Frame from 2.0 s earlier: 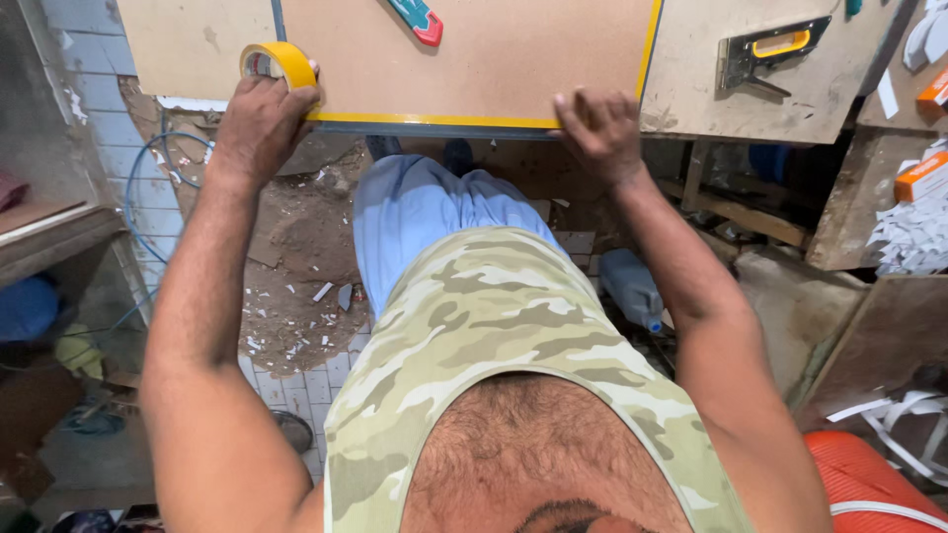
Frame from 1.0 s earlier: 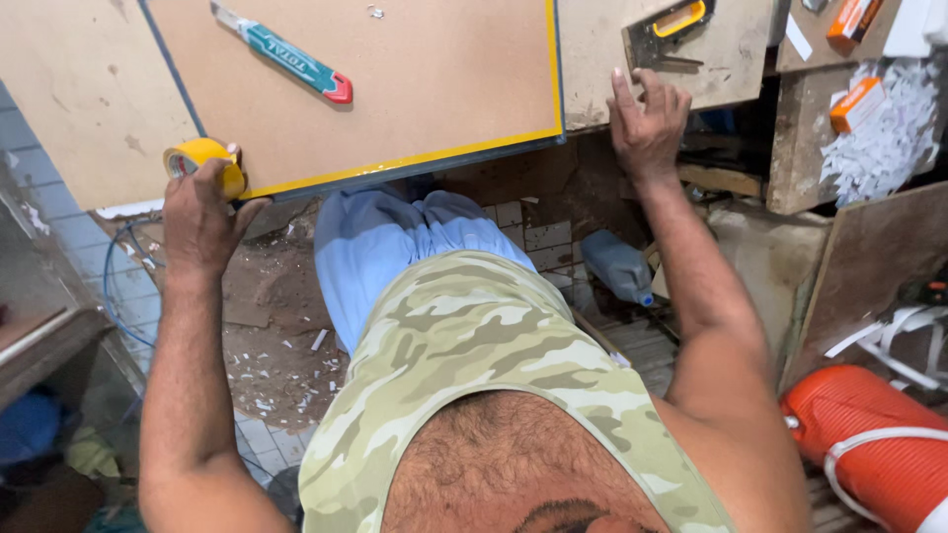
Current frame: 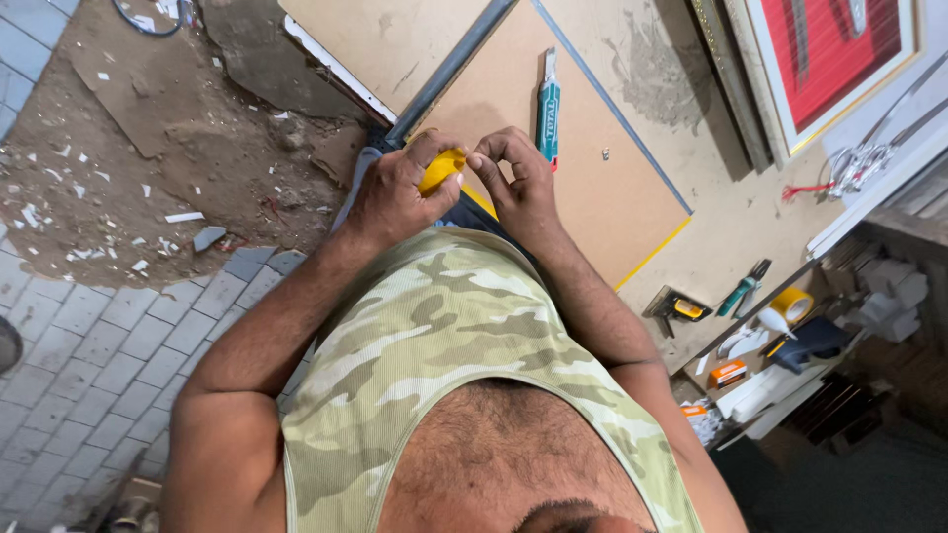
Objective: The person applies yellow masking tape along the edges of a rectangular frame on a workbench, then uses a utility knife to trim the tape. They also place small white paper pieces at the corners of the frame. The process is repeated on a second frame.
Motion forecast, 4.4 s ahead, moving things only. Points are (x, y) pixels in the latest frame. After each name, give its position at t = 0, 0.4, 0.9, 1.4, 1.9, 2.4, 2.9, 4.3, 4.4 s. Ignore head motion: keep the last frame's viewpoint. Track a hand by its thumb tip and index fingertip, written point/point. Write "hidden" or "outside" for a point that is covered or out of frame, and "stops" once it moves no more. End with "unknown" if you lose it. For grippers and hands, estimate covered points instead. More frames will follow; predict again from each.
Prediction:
yellow tape roll: (440, 167) (428, 177) (417, 196) (429, 180) (436, 183) (402, 186) (403, 176) stops
teal and red utility knife: (548, 113) (548, 113) (548, 113) (548, 113) (548, 113) (548, 113) (548, 113) (549, 136) (522, 155)
left hand: (455, 176)/(453, 142) (447, 185)/(440, 152) (442, 205)/(429, 162) (464, 205)/(445, 141) (462, 196)/(443, 141) (422, 191)/(411, 180) (431, 178)/(419, 170) (433, 168)/(416, 158) (434, 165)/(419, 155)
right hand: (471, 159)/(482, 157) (453, 177)/(463, 167) (476, 152)/(483, 147) (464, 209)/(466, 172) (515, 136)/(524, 135) (542, 52)/(550, 59) (554, 47)/(559, 54) (530, 144)/(576, 117) (517, 164)/(529, 140)

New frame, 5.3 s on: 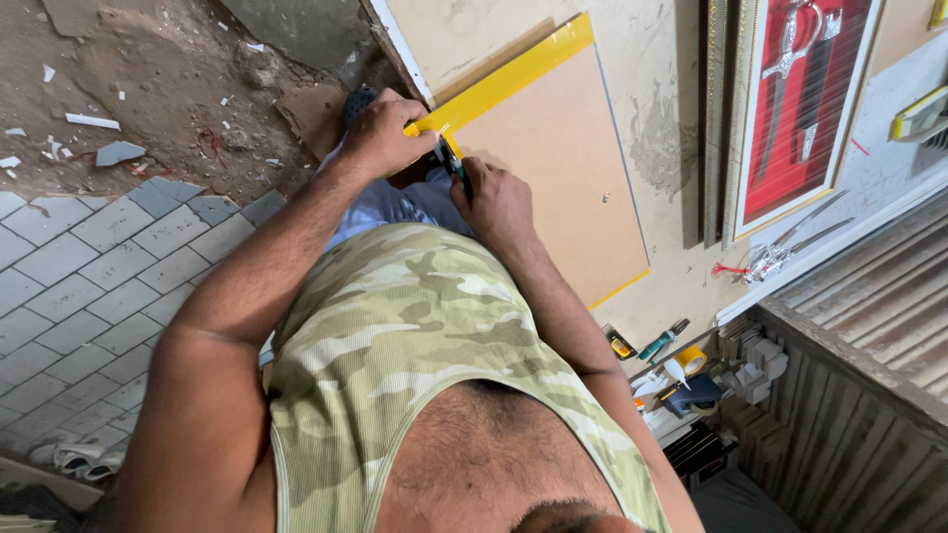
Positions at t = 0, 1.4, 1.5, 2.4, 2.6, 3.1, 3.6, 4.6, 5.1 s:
yellow tape roll: (406, 130) (416, 149) (414, 150) (428, 109) (425, 97) (566, 10) (644, 197) outside (598, 4)
teal and red utility knife: (453, 166) (678, 269) stops
left hand: (431, 135)/(420, 123) (458, 169)/(439, 150) (455, 168)/(435, 151) (460, 124)/(436, 96) (457, 118)/(435, 84) (573, 64)/outside (646, 220)/(655, 201) (586, 29)/outside (595, 18)/outside
right hand: (453, 181)/(466, 172) (516, 142)/(507, 125) (550, 119)/(542, 105) (632, 37)/(664, 15) (584, 129)/(628, 100) (568, 208)/(606, 193) (640, 222)/(659, 211) (649, 221)/(645, 224) (662, 213)/(654, 215)

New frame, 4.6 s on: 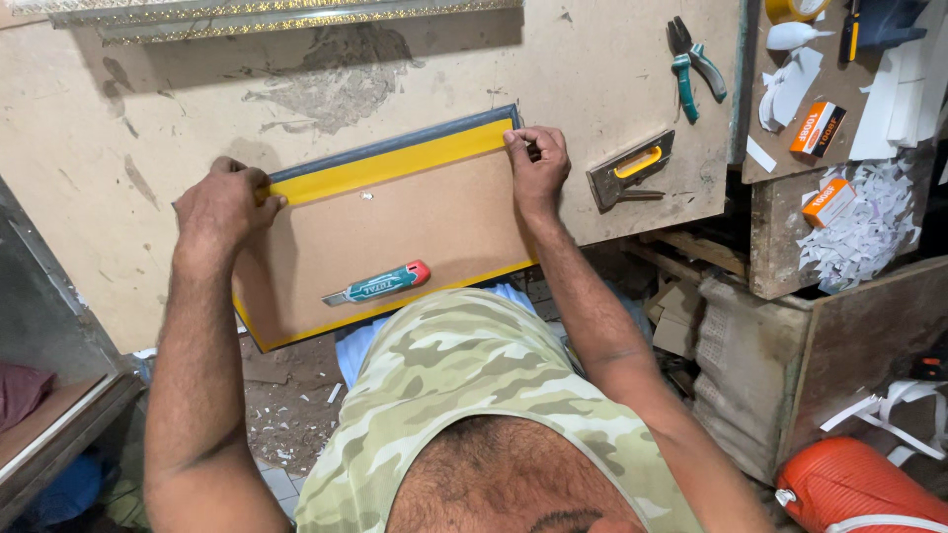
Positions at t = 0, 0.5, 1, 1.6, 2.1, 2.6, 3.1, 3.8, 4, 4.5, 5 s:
yellow tape roll: (261, 192) (275, 181) (277, 180) (288, 178) (188, 179) (212, 195) (218, 196) (236, 192) stops
teal and red utility knife: (379, 283) (379, 283) (379, 283) (379, 283) (379, 283) (379, 283) (379, 283) (379, 283) (379, 283) (327, 254) (262, 255)
left hand: (283, 204)/(265, 185) (281, 191)/(272, 182) (284, 190)/(273, 180) (295, 187)/(285, 179) (249, 196)/(248, 176) (255, 206)/(251, 193) (259, 208)/(255, 183) (272, 204)/(266, 181) (272, 203)/(264, 180) (275, 200)/(267, 173) (275, 198)/(271, 172)
right hand: (511, 137)/(516, 139) (507, 120)/(512, 126) (480, 136)/(512, 102) (444, 183)/(498, 119) (501, 167)/(556, 113) (505, 165)/(559, 111) (512, 165)/(561, 115) (251, 270)/(295, 188) (293, 280)/(311, 197) (357, 259)/(372, 251) (283, 253)/(304, 246)

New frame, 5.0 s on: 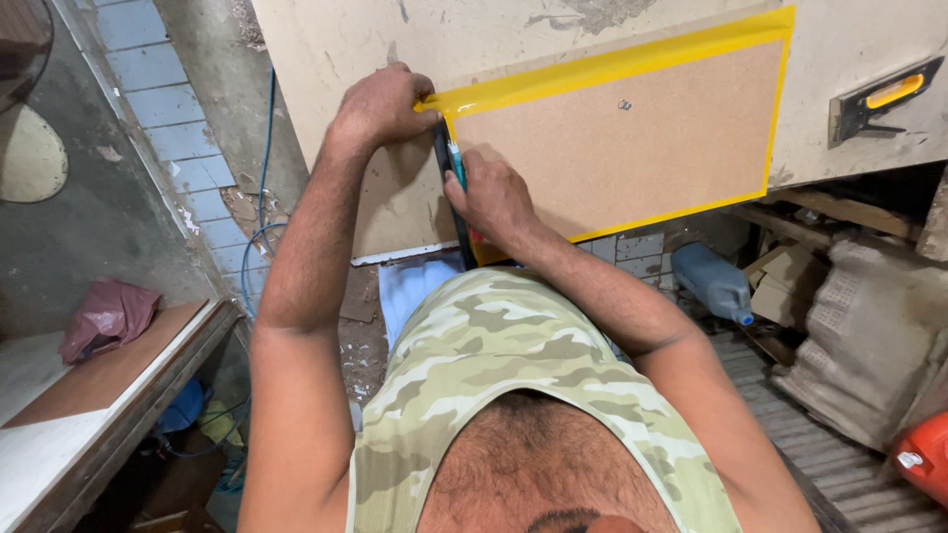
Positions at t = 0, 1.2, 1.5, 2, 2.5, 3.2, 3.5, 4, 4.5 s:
rectangular picture frame with brown backing: (615, 141) (615, 141) (615, 141) (615, 141) (615, 141) (615, 141) (657, 89) (565, 123) (841, 137)
yellow tape roll: (422, 105) (431, 29) stops
teal and red utility knife: (458, 170) (551, 170) (551, 170) (551, 170) (551, 170) (550, 150) (678, 13) stops
left hand: (433, 119)/(426, 91) (505, 97)/(503, 79) (477, 93)/(468, 78) (472, 97)/(464, 94) (474, 89)/(467, 83) (580, 140)/(519, 114) (631, 156)/(583, 90) (510, 210)/(522, 170) (651, 146)/(657, 116)
right hand: (449, 176)/(467, 169) (547, 103)/(546, 70) (676, 47)/(681, 25) (620, 75)/(616, 53) (652, 49)/(662, 34) (886, 87)/(900, 93) outside outside outside

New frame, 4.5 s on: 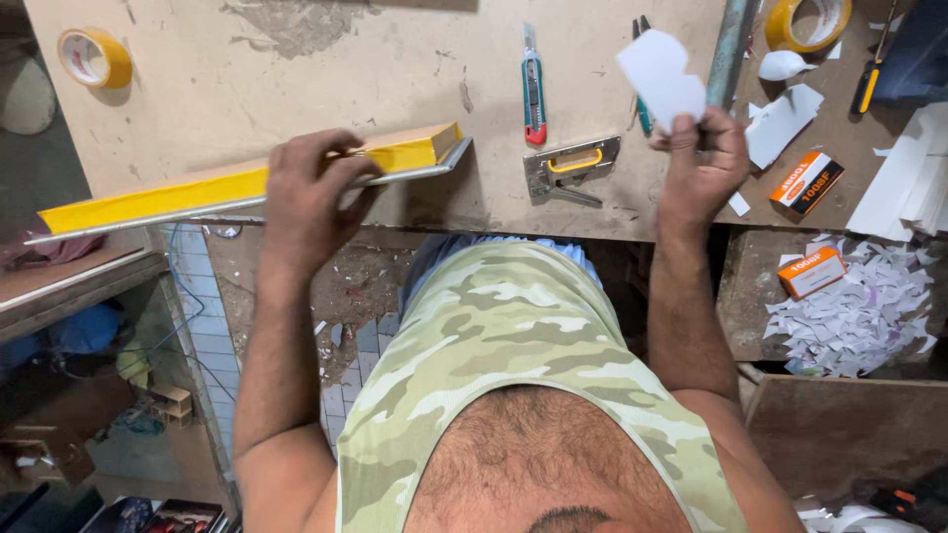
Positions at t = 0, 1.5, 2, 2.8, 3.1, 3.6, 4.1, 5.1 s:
rectangular picture frame with brown backing: (252, 185) (5, 174) (121, 217) (177, 180) (176, 179) (182, 181) (183, 184) (61, 301)
staple gun with yellow handle: (570, 169) (570, 169) (570, 169) (570, 169) (557, 173) (473, 179) (467, 177) (485, 185)
white paper corner piece: (662, 77) (409, 135) (409, 213) (417, 155) (421, 156) (423, 152) (427, 149) hidden
left hand: (382, 190)/(366, 163) (396, 161)/(386, 124) (271, 249)/(265, 224) (425, 181)/(415, 159) (426, 178)/(414, 160) (430, 178)/(415, 161) (432, 177)/(419, 155) (116, 395)/(134, 369)
right hand: (682, 117)/(691, 115) (397, 151)/(422, 126) (425, 220)/(428, 204) (448, 187)/(433, 166) (512, 207)/(517, 166) (441, 192)/(466, 190) (432, 184)/(463, 185) (424, 194)/(392, 157)

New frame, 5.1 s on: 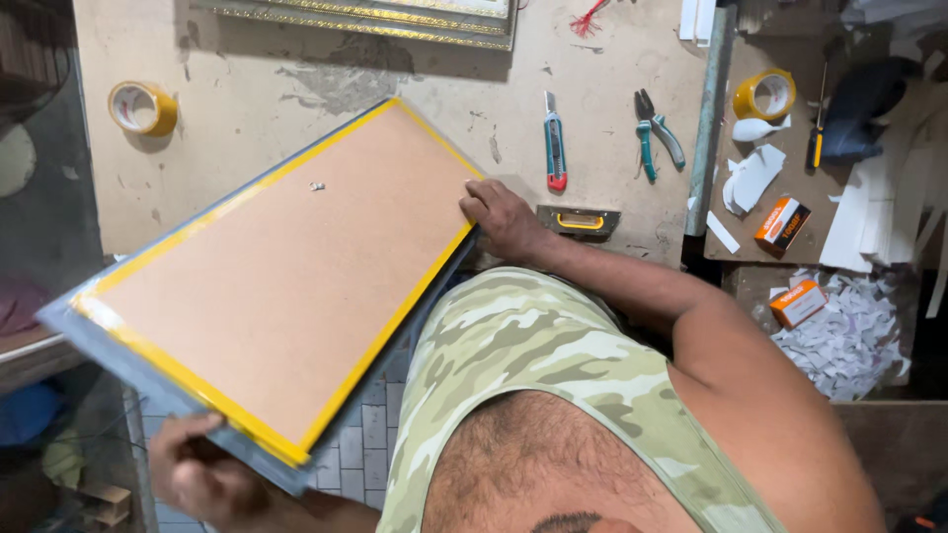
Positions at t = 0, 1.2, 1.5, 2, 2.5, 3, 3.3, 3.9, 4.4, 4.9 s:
rectangular picture frame with brown backing: (289, 281) (198, 213) (132, 197) (148, 200) (167, 189) (252, 299) (327, 315) (328, 226) (341, 224) (353, 230)
staple gun with yellow handle: (578, 224) (578, 224) (578, 224) (578, 224) (578, 224) (578, 224) (578, 224) (578, 224) (493, 215) (467, 231)
white paper corner piece: (754, 178) (718, 178) (585, 66) (363, 54) (388, 58) (474, 289) (516, 381) (486, 215) (495, 215) (499, 209)
left hand: (197, 446)/(209, 418) (317, 190)/(234, 172) (305, 164)/(254, 135) (284, 147)/(211, 96) (309, 135)/(279, 90) (430, 331)/(398, 307) (344, 428)/(321, 350) (435, 265)/(429, 226) (452, 234)/(436, 218) (451, 231)/(439, 216)
right hand: (479, 236)/(460, 201) (723, 184)/(721, 178) (620, 96)/(624, 87) (405, 96)/(430, 62) (402, 93)/(444, 44) (437, 344)/(443, 278) (477, 382)/(479, 348) (466, 235)/(462, 233) (502, 249)/(496, 210) (472, 237)/(495, 226)

